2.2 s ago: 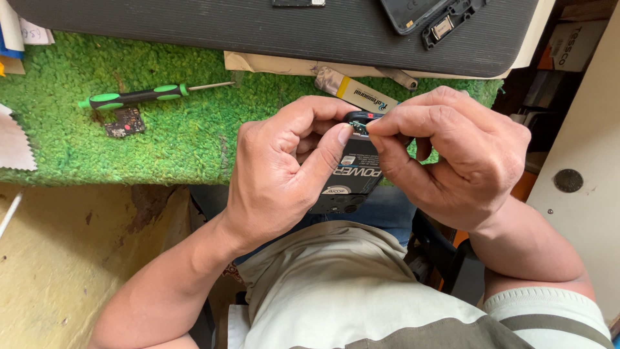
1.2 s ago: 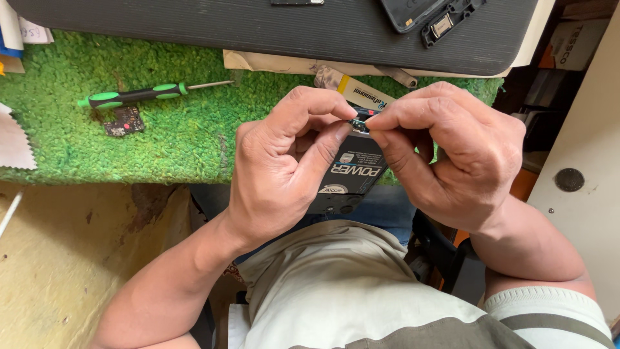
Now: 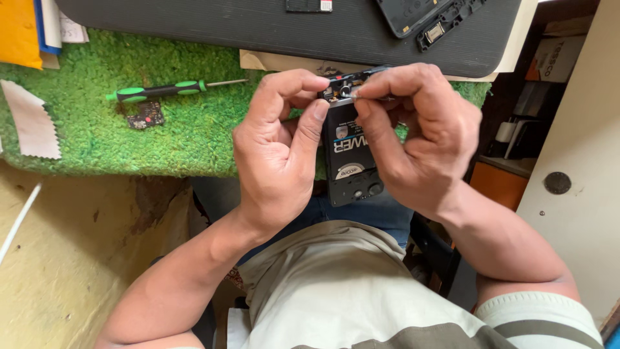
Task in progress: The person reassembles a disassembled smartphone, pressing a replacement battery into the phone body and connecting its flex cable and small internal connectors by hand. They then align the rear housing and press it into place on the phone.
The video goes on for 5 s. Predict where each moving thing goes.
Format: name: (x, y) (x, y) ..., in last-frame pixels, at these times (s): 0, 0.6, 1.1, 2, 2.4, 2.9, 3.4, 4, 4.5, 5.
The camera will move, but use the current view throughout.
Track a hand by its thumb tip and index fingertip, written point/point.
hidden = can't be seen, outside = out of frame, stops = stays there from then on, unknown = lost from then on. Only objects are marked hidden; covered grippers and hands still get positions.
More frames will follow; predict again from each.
opened black smartphone with POWER battery: (355, 142) (343, 147) stops
small teal circuit board: (343, 92) (324, 106) (318, 104) (309, 105) (308, 106) (309, 105) (309, 106) (315, 113) (331, 105) (331, 122)
left hand: (325, 104)/(320, 79) (312, 135)/(310, 97) (314, 138)/(290, 99) (311, 130)/(290, 110) (309, 126)/(290, 111) (309, 126)/(292, 110) (307, 124)/(292, 110) (309, 126)/(297, 118) (313, 140)/(304, 132) (316, 133)/(316, 117)
right hand: (361, 96)/(373, 88) (336, 109)/(346, 108) (334, 106)/(338, 100) (327, 100)/(325, 94) (326, 100)/(324, 93) (328, 98)/(328, 97) (326, 98)/(326, 97) (333, 108)/(331, 101) (347, 103)/(348, 95) (349, 116)/(345, 108)

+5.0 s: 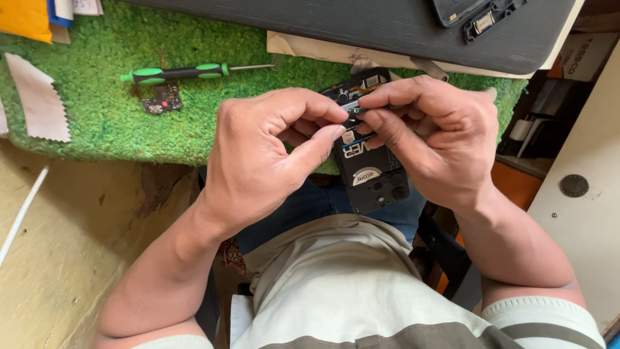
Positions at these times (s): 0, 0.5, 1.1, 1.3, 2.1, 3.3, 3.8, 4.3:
small teal circuit board: (354, 113) (353, 120) (353, 120) (354, 116) (354, 124) stops
right hand: (373, 108)/(368, 99) (370, 116)/(370, 106) (366, 121)/(370, 108) (368, 117)/(372, 107) (370, 127)/(375, 113) (366, 132)/(372, 120) (367, 131)/(372, 121) (372, 130)/(374, 117)

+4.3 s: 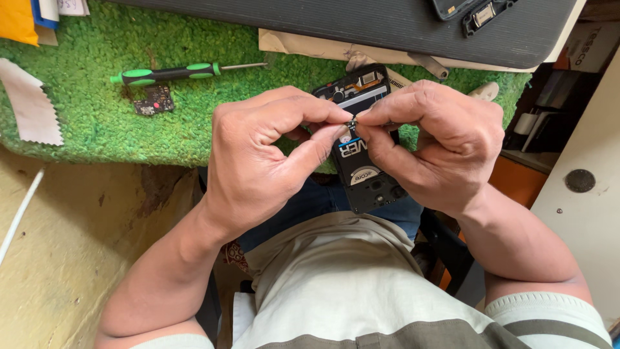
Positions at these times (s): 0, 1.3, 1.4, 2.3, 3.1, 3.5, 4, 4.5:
small teal circuit board: (353, 122) (353, 119) (351, 117) (332, 96) (331, 99) (335, 96) stops
left hand: (336, 126)/(341, 112) (339, 124)/(341, 101) (340, 125)/(337, 97) (333, 138)/(313, 92) (341, 142)/(316, 86) (340, 142)/(317, 97) stops
right hand: (370, 128)/(371, 115) (369, 120)/(373, 108) (368, 117)/(372, 105) (352, 85)/(350, 78) (346, 89)/(347, 84) (358, 90)/(345, 80) (386, 80)/(364, 70) (372, 84)/(358, 75)

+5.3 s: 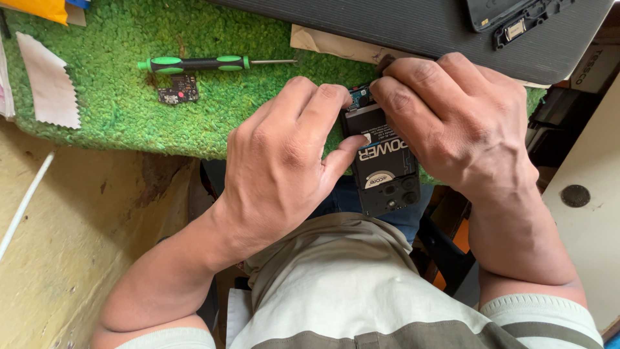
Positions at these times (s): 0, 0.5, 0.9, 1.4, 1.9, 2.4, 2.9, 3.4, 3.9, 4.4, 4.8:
opened black smartphone with POWER battery: (377, 146) (377, 147) (379, 147) (378, 147) (378, 148) (377, 149) (375, 149) (379, 145) (409, 134) (427, 183) (403, 185)
small teal circuit board: (359, 97) (356, 98) (362, 98) (365, 96) (363, 97) (365, 95) (362, 95) (358, 97) (359, 107) (402, 232) (415, 232)
left hand: (356, 146)/(344, 100) (355, 145)/(338, 91) (357, 147)/(346, 103) (360, 147)/(347, 100) (357, 147)/(347, 100) (358, 148)/(350, 102) (357, 145)/(354, 99) (362, 135)/(339, 79) (345, 100)/(349, 71) (397, 224)/(404, 219) (401, 233)/(403, 226)
right hand: (388, 103)/(380, 80) (396, 109)/(375, 76) (396, 104)/(384, 83) (398, 93)/(396, 86) (386, 100)/(388, 91) (383, 115)/(380, 98) (386, 118)/(383, 98) (342, 203)/(409, 128) (390, 173)/(442, 108) (448, 192)/(453, 142) (424, 187)/(399, 142)

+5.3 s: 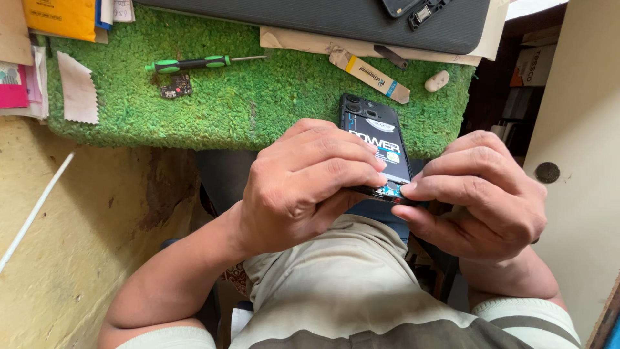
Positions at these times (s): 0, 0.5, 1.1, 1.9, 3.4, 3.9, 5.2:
small teal circuit board: (389, 192) (395, 192) (391, 210) (385, 212) (382, 196) (397, 199) (392, 204)
left hand: (372, 192)/(376, 175) (380, 205)/(370, 179) (367, 216)/(368, 195) (364, 208)/(373, 189) (380, 207)/(375, 181) (380, 208)/(375, 183) (375, 213)/(364, 187)
right hand: (386, 200)/(414, 177) (393, 204)/(422, 174) (387, 224)/(412, 192) (385, 230)/(403, 206) (391, 215)/(399, 191) (395, 218)/(423, 189) (392, 225)/(419, 199)

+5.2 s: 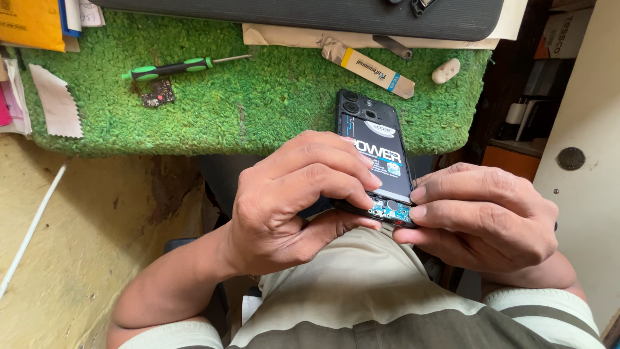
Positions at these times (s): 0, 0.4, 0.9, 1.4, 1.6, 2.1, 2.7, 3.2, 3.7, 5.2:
opened black smartphone with POWER battery: (372, 155) (371, 155) (359, 165) (352, 161) (352, 156) (351, 153) (354, 155) (387, 142) (391, 134) (378, 146)
small teal circuit board: (392, 211) (389, 210) (351, 224) (326, 223) (321, 219) (319, 218) (328, 218) (398, 193) (411, 179) (403, 207)
left hand: (374, 221)/(361, 198) (367, 218)/(357, 199) (341, 216)/(333, 208) (331, 189)/(327, 182) (327, 183)/(323, 176) (319, 182)/(317, 174) (330, 182)/(325, 174) (389, 204)/(388, 179) (401, 183)/(401, 159) (370, 203)/(384, 197)
right hand: (393, 231)/(422, 204) (393, 231)/(419, 205) (359, 234)/(359, 227) (336, 226)/(334, 229) (332, 218)/(333, 219) (331, 218)/(334, 213) (337, 225)/(340, 218) (399, 202)/(416, 178) (404, 194)/(436, 154) (402, 238)/(429, 183)

